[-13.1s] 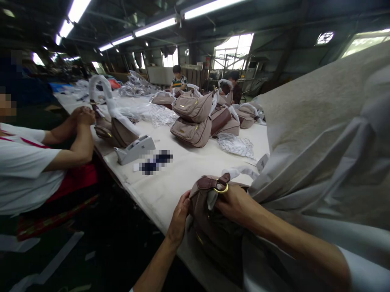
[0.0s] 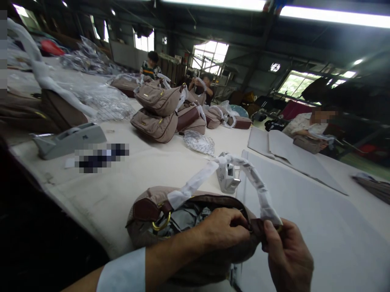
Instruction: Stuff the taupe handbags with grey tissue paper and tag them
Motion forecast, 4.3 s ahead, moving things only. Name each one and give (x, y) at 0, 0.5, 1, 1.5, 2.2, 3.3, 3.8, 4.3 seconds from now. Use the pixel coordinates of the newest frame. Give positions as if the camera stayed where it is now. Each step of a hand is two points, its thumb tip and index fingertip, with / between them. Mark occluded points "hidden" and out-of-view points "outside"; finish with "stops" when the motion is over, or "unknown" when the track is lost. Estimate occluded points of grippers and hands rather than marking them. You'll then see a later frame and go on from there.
taupe handbag with wrapped handle: (192, 242) (192, 239) (189, 234) (189, 232) (193, 239) (182, 227) (184, 219) (184, 221)
grey tissue paper sheet: (186, 219) (189, 219) (189, 229) (184, 228) hidden hidden hidden hidden
left hand: (245, 233)/(252, 234) (254, 238)/(250, 237) (252, 242)/(254, 244) (240, 233)/(237, 241) (160, 202)/(158, 201) (149, 179)/(150, 182) (153, 169)/(152, 170) (153, 169)/(147, 171)
right hand: (264, 218)/(264, 221) (268, 229)/(290, 219) (265, 244)/(261, 242) (264, 247)/(260, 248) (251, 273)/(254, 285) (229, 250)/(235, 258) (226, 258)/(226, 262) (235, 268)/(231, 270)

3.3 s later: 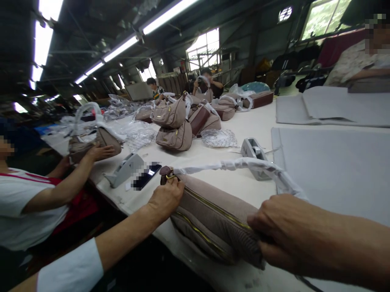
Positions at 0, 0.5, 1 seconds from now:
left hand: (177, 185)/(179, 187) (177, 176)/(177, 177) (177, 176)/(174, 179)
right hand: (262, 237)/(274, 245) (261, 245)/(264, 250) (273, 255)/(273, 258)

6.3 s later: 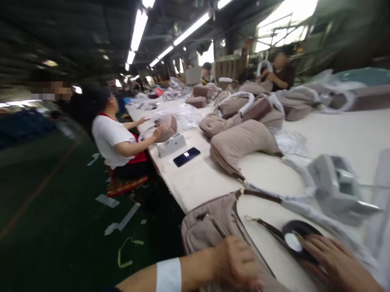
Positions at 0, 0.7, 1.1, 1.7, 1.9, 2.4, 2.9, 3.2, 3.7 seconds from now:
taupe handbag with wrapped handle: (219, 239) (226, 246) (229, 232) (231, 227) (228, 215) stops
coiled dark strap with white tag: (301, 241) (265, 203) stops
left hand: outside/(247, 282) (265, 280)/(241, 254) (271, 252)/(249, 234) (291, 219)/(283, 214) outside/(359, 273) unknown
right hand: (307, 263)/(302, 251) (338, 249)/(354, 236) (361, 221)/(356, 204) unknown

